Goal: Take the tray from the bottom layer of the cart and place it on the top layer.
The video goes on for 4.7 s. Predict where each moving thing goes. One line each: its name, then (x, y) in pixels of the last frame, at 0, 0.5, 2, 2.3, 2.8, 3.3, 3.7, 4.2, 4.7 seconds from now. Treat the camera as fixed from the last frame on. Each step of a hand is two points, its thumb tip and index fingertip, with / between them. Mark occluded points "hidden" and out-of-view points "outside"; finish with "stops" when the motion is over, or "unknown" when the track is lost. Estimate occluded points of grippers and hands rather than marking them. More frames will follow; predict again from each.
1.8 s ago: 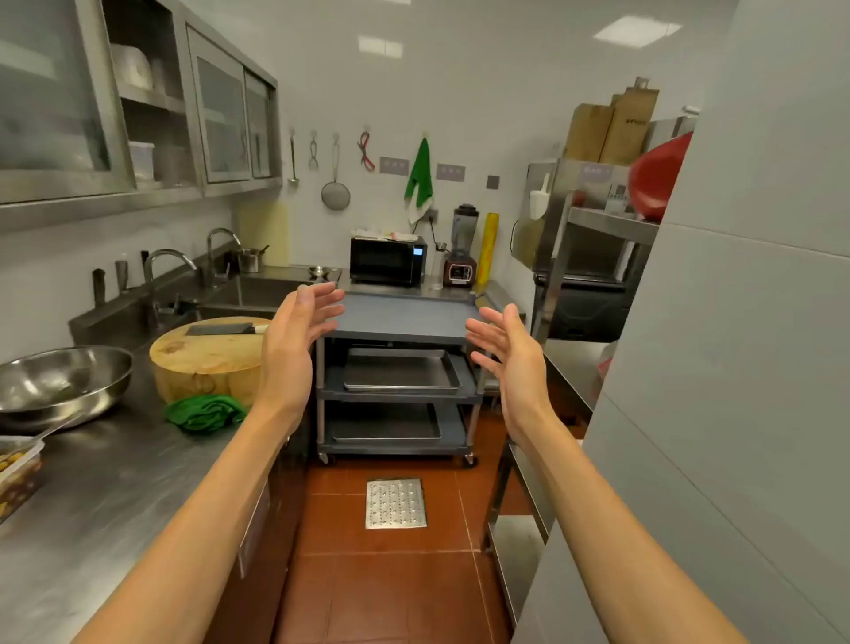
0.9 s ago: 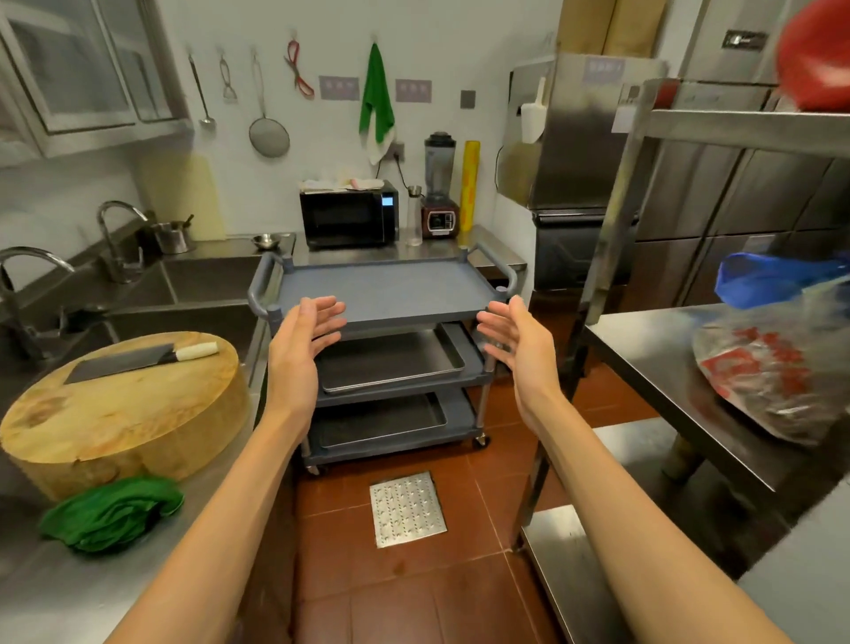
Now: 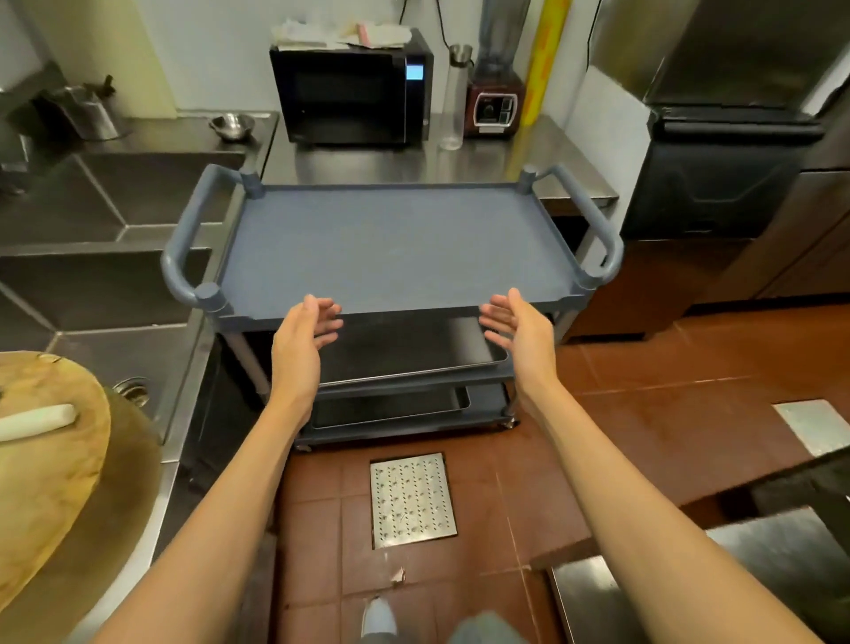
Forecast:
silver metal baking tray: (402, 343) (402, 343) (405, 358) (403, 352) (402, 346) (430, 383) (451, 319) (425, 216) (425, 209)
left hand: (310, 300)/(336, 304) (364, 340)/(370, 345) (372, 379)/(373, 375) (360, 373)/(365, 367) (356, 376)/(351, 373) (368, 418)/(351, 405) (356, 354)/(329, 331) (360, 254)/(340, 241) (370, 241)/(361, 234)
right hand: (511, 295)/(488, 301) (472, 336)/(466, 342) (447, 372)/(444, 369) (450, 366)/(445, 359) (441, 373)/(449, 372) (485, 407)/(502, 399) (536, 336)/(564, 315) (483, 238)/(499, 228) (468, 237)/(479, 233)

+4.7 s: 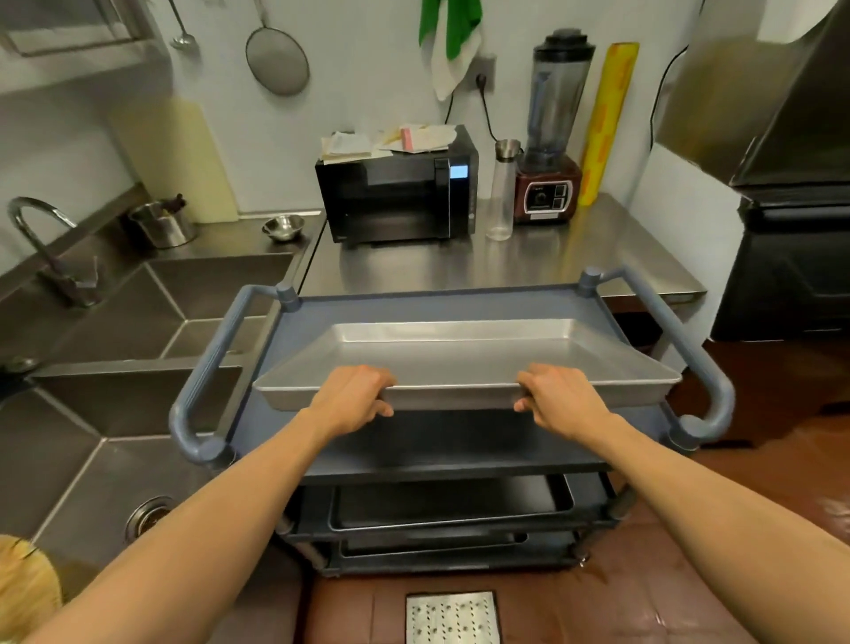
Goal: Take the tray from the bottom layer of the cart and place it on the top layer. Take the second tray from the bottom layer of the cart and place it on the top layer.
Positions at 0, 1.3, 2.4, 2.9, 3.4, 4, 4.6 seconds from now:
silver metal baking tray: (461, 361) (454, 404) stops
silver metal baking tray: (449, 497) (449, 497) (443, 502) (449, 587) (473, 626) (467, 373) (453, 336)
left hand: (391, 405)/(380, 398) (402, 553)/(409, 530) (391, 542)/(389, 526) (377, 631)/(370, 598) outside (358, 432)/(341, 389) (387, 388)/(378, 380)
right hand: (516, 399)/(530, 394) (492, 549)/(482, 530) (516, 543)/(510, 531) (548, 624)/(539, 614) outside (598, 418)/(593, 393) (526, 380)/(528, 377)

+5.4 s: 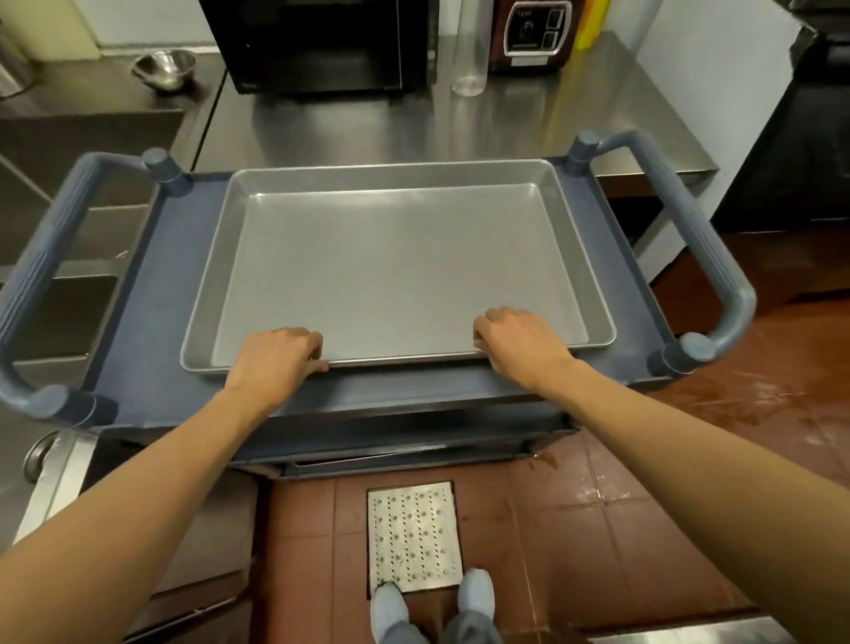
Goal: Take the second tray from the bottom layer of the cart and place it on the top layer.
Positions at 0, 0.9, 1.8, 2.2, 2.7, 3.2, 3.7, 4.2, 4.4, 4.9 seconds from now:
silver metal baking tray: (400, 266) hidden hidden hidden (393, 319) stops
silver metal baking tray: (386, 467) (386, 467) (388, 428) (392, 462) (406, 530) (381, 634) outside outside (310, 339) (378, 160)
left hand: (328, 359)/(310, 354) (348, 493)/(343, 475) (350, 472)/(355, 463) (353, 495)/(351, 485) (344, 575)/(347, 546) outside outside unknown
right hand: (481, 336)/(484, 334) (448, 481)/(443, 471) (443, 460)/(439, 449) (455, 488)/(453, 484) (488, 547)/(488, 540) (496, 633)/(500, 595) outside unknown

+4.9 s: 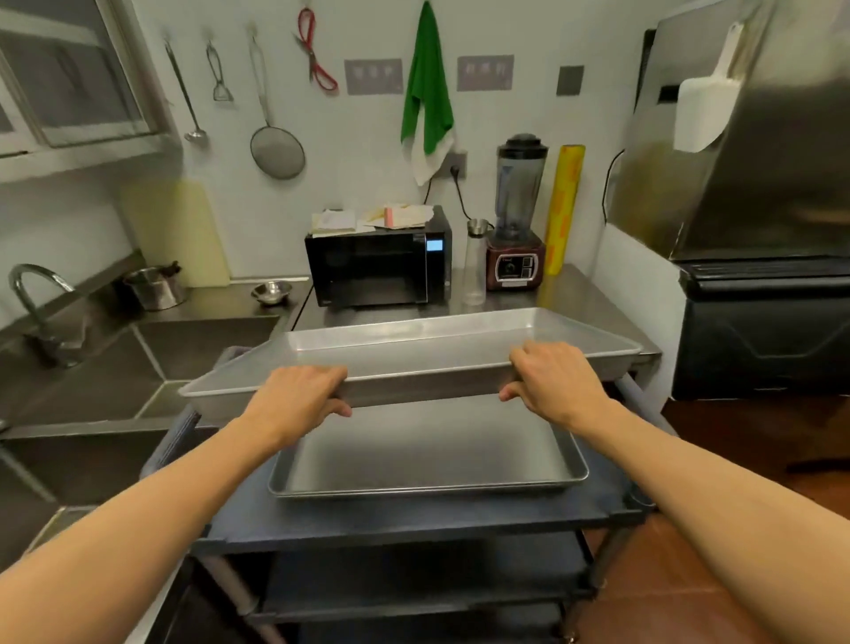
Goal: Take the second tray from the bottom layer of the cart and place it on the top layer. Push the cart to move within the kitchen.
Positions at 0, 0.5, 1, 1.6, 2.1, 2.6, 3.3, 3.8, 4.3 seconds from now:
silver metal baking tray: (418, 356) (422, 372) (421, 392) (423, 419) (445, 412) stops
left hand: (353, 404)/(329, 391) (378, 409)/(366, 399) (375, 443)/(365, 429) (382, 464)/(361, 463) (397, 248)/(413, 259) (438, 105)/(461, 108) (472, 200)/(473, 193) (593, 230)/(572, 230) (655, 292)/(627, 293)
right hand: (495, 390)/(521, 370) (487, 406)/(506, 395) (489, 433)/(506, 420) (497, 451)/(510, 454) (486, 258)/(478, 263) (623, 70)/(588, 68) (587, 163)/(559, 166) (631, 186)/(608, 193) (625, 228)/(606, 240)

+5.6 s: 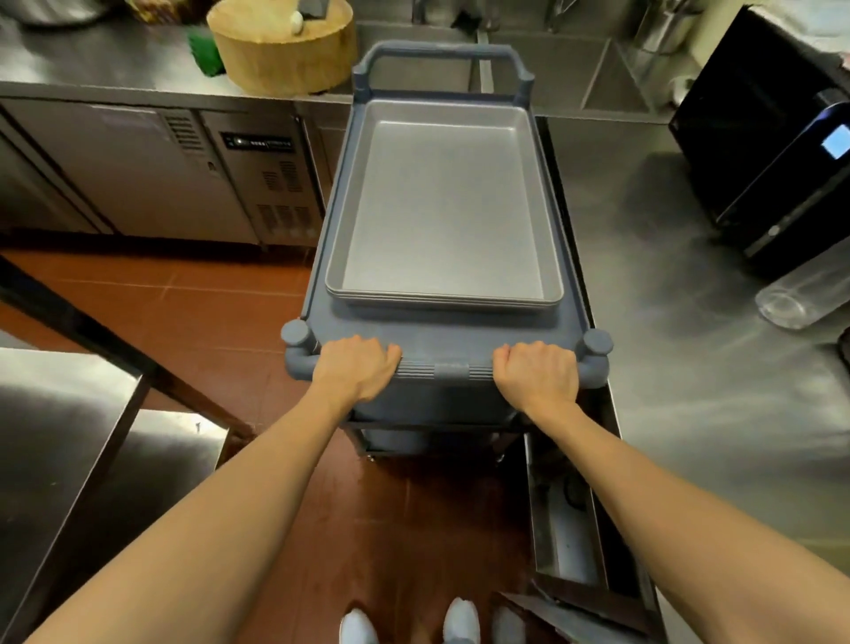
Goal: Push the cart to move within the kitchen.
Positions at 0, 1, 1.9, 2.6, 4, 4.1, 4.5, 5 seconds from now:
gray three-tier utility cart: (445, 266) (328, 269) (273, 243) (233, 207) (78, 136) (61, 133) (15, 124) outside
left hand: (390, 346)/(371, 368) (297, 360)/(291, 362) (294, 279)/(293, 312) (279, 211)/(284, 241) (117, 112)/(127, 133) (99, 108)/(109, 128) (51, 100)/(60, 116) (21, 100)/(27, 117)
right hand: (510, 351)/(523, 382) (422, 329)/(431, 335) (383, 239)/(396, 242) (334, 171)/(350, 180) (153, 77)/(175, 77) (136, 75)/(159, 76) (87, 66)/(112, 68) (57, 64)/(82, 68)

